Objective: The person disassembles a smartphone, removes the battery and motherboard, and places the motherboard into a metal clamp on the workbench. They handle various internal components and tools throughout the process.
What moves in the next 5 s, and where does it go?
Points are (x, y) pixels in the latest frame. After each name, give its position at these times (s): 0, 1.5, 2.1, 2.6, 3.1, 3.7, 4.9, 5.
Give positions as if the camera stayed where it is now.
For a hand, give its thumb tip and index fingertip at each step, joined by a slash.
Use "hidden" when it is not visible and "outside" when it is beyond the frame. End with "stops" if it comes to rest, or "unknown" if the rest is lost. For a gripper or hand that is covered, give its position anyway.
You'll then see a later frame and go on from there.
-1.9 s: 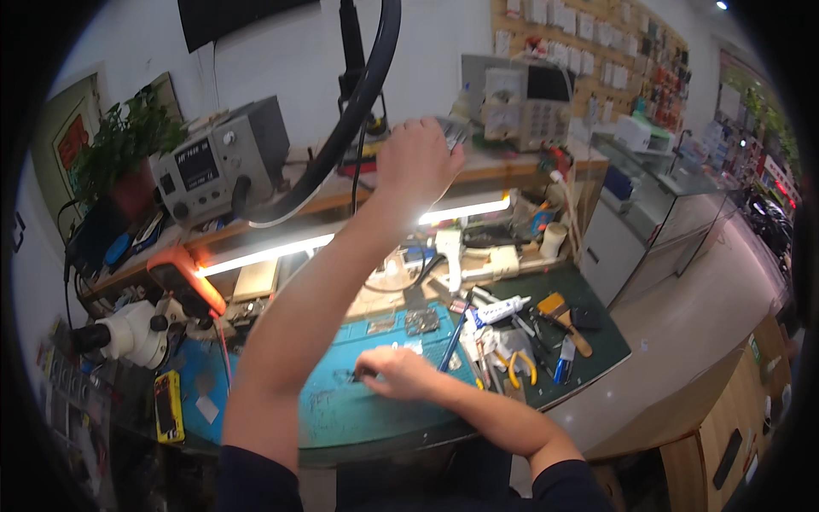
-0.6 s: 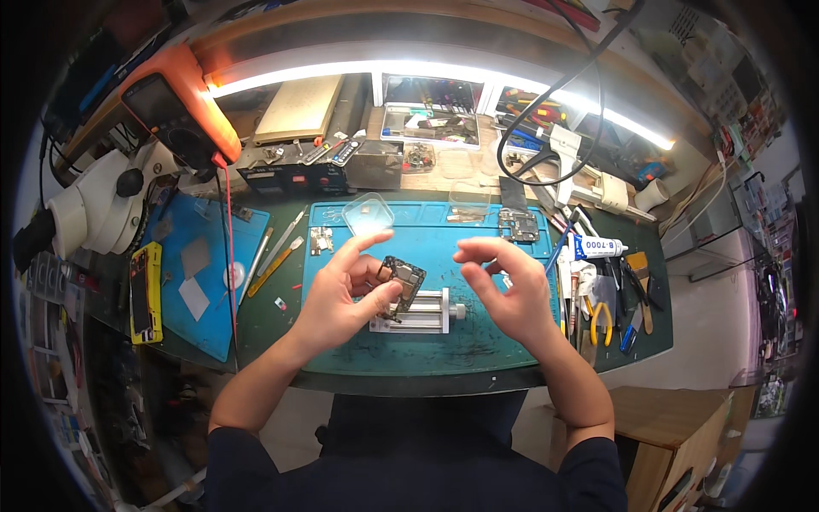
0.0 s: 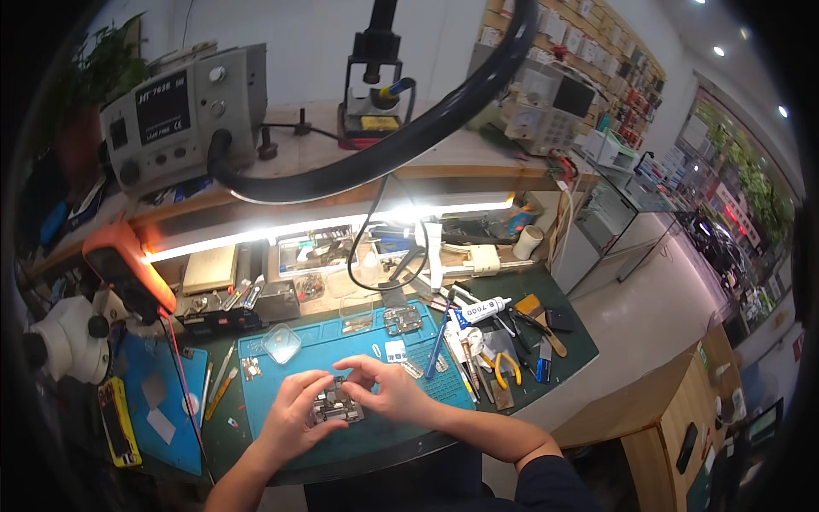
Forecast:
left hand: (345, 430)/(332, 380) (343, 421)/(324, 369) (338, 425)/(315, 365) (349, 438)/(333, 374) stops
right hand: (347, 389)/(337, 367) (469, 104)/(461, 99) (383, 402)/(380, 381) (379, 409)/(373, 393) (379, 414)/(372, 392) (377, 411)/(378, 384) (369, 417)/(375, 384) (377, 408)/(384, 375)

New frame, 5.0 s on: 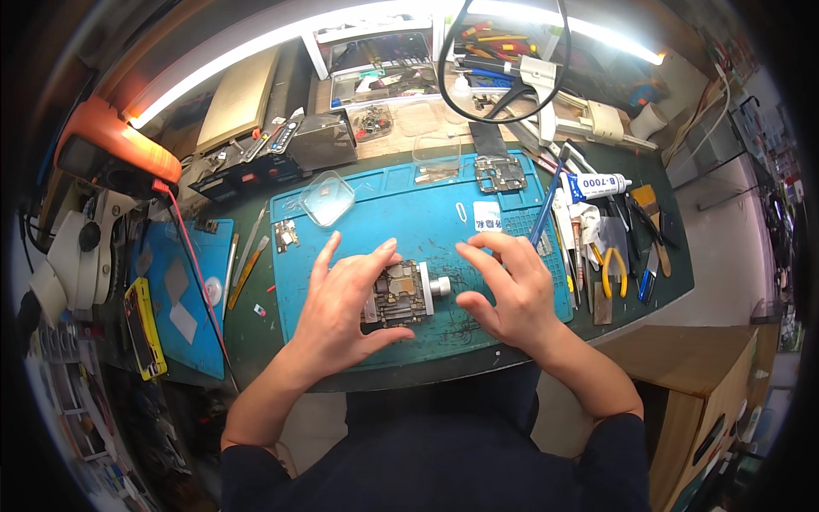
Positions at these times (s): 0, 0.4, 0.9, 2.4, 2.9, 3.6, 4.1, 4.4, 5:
right hand: (451, 297)/(468, 251) (440, 313)/(454, 266) (446, 312)/(454, 267) (388, 289)/(398, 275) (469, 253)/(470, 237) (469, 282)/(466, 267) (472, 284)/(468, 269) (469, 292)/(463, 274) (470, 294)/(461, 276)

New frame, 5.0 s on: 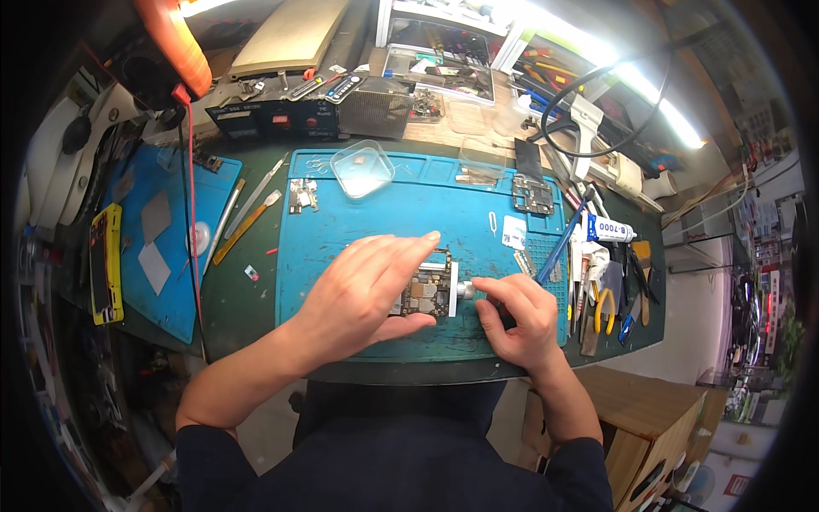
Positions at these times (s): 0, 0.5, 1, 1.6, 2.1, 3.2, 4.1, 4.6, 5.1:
smartphone motherboard: (427, 285) (426, 285) (423, 283) (421, 282) (421, 281) (425, 254) (422, 254) (422, 260) (425, 284)
metal circuit board clamp: (427, 291) (424, 290) (423, 288) (419, 287) (418, 287) (407, 266) (407, 266) (408, 267) (413, 287)
left hand: (423, 320)/(436, 236) (419, 320)/(433, 235) (415, 319)/(428, 236) (411, 318)/(429, 232) (409, 318)/(426, 233) (387, 293)/(383, 238) (385, 281)/(388, 241) (384, 293)/(388, 241) (391, 327)/(401, 252)
right hand: (481, 303)/(479, 283) (469, 305)/(471, 274) (459, 309)/(473, 273) (455, 316)/(468, 280) (460, 310)/(467, 282) (463, 278)/(468, 254) (462, 275)/(468, 256) (460, 280)/(468, 260) (457, 320)/(470, 270)

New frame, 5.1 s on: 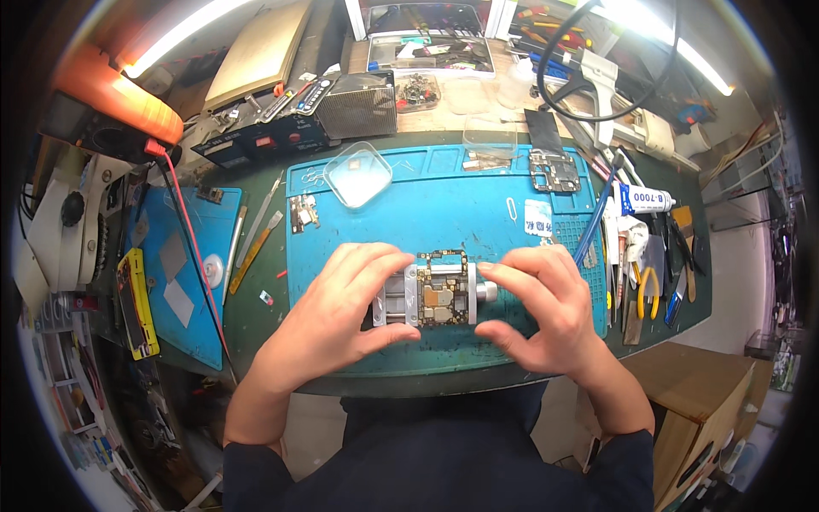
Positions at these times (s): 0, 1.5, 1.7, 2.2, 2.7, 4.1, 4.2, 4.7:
left hand: (411, 337)/(411, 258) (409, 340)/(409, 267) (409, 341)/(406, 268) (416, 341)/(413, 258) (420, 337)/(424, 241) (418, 341)/(422, 238) (420, 337)/(426, 246) (422, 328)/(440, 276)
right hand: (480, 324)/(488, 271) (446, 333)/(448, 288) (448, 334)/(450, 288) (495, 313)/(503, 270) (489, 309)/(495, 283) (485, 310)/(493, 277) (484, 310)/(494, 272) (480, 311)/(495, 271)

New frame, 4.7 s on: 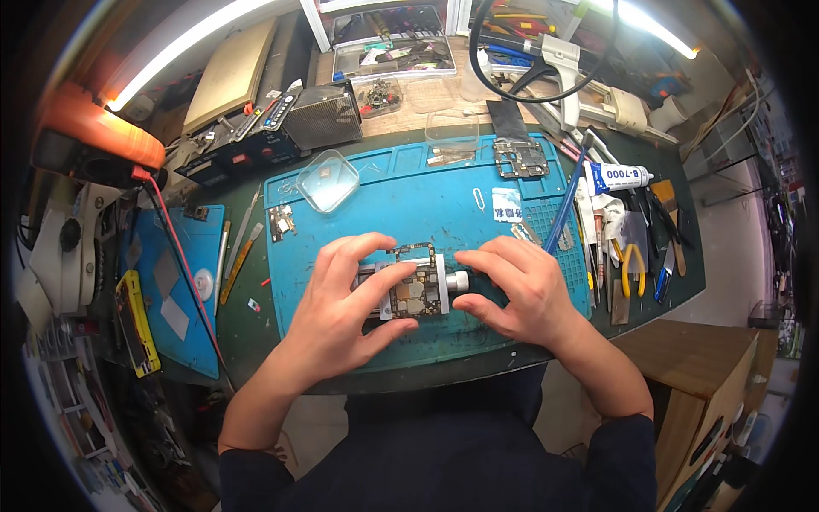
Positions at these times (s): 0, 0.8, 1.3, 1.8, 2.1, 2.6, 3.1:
smartphone motherboard: (413, 282) (414, 282) (414, 281) (412, 284) (414, 283) (420, 306) (420, 306)
left hand: (402, 322)/(411, 270) (408, 321)/(416, 256) (411, 321)/(410, 249) (412, 317)/(406, 245) (417, 315)/(409, 241) (360, 302)/(370, 259) (350, 267)/(327, 242)
right hand: (456, 302)/(467, 261) (460, 292)/(466, 267) (461, 290)/(467, 268) stops

